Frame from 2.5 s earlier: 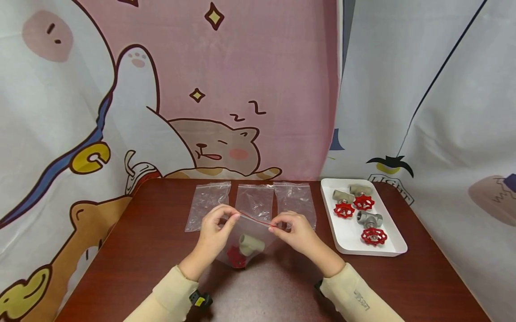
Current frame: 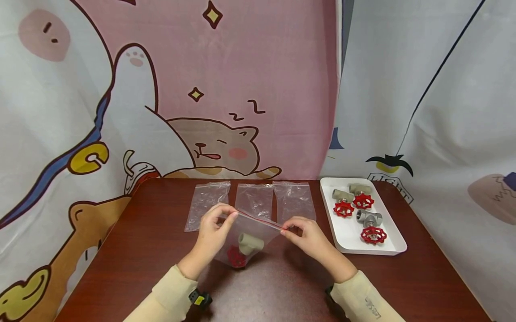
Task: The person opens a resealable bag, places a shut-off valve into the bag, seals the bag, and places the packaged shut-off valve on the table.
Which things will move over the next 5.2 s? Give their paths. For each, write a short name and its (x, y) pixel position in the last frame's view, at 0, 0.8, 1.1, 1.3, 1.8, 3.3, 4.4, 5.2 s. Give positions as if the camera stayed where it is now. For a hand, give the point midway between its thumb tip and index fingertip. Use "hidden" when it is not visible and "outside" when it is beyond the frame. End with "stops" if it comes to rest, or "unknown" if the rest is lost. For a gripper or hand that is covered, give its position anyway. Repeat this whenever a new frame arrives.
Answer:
clear bag containing beige valve with red handwheel: (245, 242) (245, 241) (244, 240) (245, 240) (244, 240) (166, 217) (169, 205) (173, 203)
left hand: (243, 215) (242, 214) (240, 213) (240, 213) (236, 212) (151, 189) (161, 177) (173, 188)
right hand: (287, 232) (336, 221) (374, 214) (395, 217) (404, 225) stops

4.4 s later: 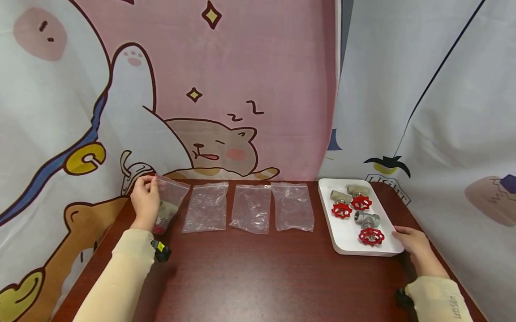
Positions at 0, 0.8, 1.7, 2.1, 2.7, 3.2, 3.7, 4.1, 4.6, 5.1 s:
clear bag containing beige valve with red handwheel: (167, 207) (171, 204) (168, 204) (162, 205) (159, 209) (158, 210) (153, 212) stops
left hand: (159, 178) (171, 189) (163, 212) (155, 213) (149, 213) (145, 204) (187, 195) (198, 207) (194, 210) (193, 203)

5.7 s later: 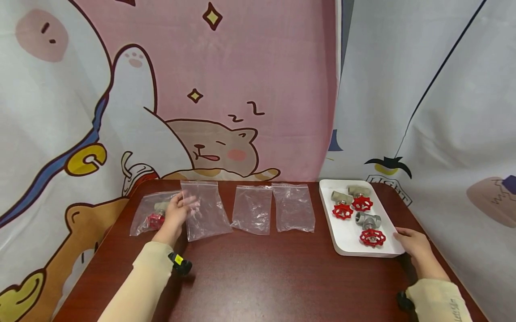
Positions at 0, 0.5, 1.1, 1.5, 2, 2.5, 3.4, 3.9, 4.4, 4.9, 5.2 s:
clear resealable bag: (205, 210) (202, 207) (212, 209) (221, 214) (231, 223) (239, 230) (243, 235) (242, 241) (238, 247) (243, 244) (243, 244)
left hand: (193, 199) (192, 190) (206, 191) (219, 196) (233, 207) (241, 216) (247, 218) (253, 232) (259, 237) (251, 242) (256, 239)
right hand: (404, 231) (404, 231) (403, 225) (362, 212) (305, 212) (279, 217) (272, 228) (266, 238) (261, 237) (271, 229) (271, 228)

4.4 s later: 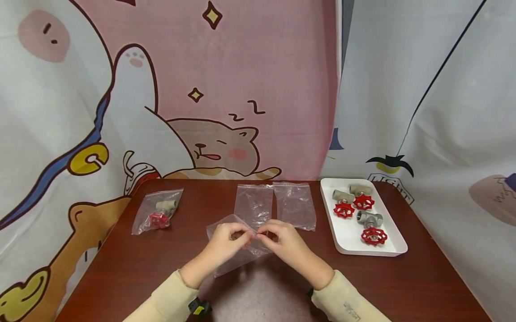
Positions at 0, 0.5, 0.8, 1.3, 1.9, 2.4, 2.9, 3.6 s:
left hand: (259, 236) (252, 241) (256, 238) (249, 221) (249, 217) (255, 218) (254, 220) (247, 217)
right hand: (262, 236) (272, 227) (272, 227) (273, 227) (270, 227) (259, 235) (258, 242) (295, 216)

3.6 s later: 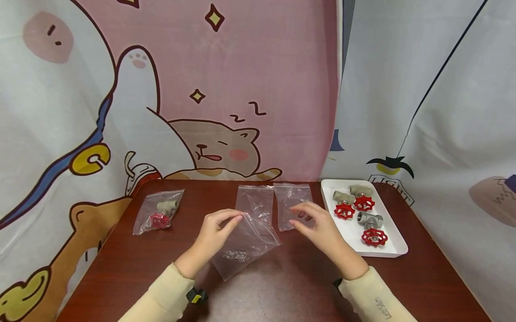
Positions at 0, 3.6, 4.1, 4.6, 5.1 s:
silver valve with red handwheel: (372, 228) (369, 223) (366, 218) (362, 211) (340, 206)
right hand: (296, 217) (380, 221) unknown

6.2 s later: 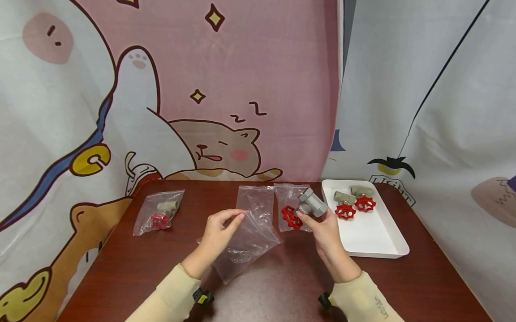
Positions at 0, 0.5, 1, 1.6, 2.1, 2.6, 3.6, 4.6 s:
silver valve with red handwheel: (305, 208) (294, 212) (284, 213) (273, 218) (270, 226) (270, 226) (263, 227) (257, 231)
right hand: (309, 208) (300, 211) (288, 213) (279, 219) (276, 228) (275, 228) (267, 226) (262, 229)

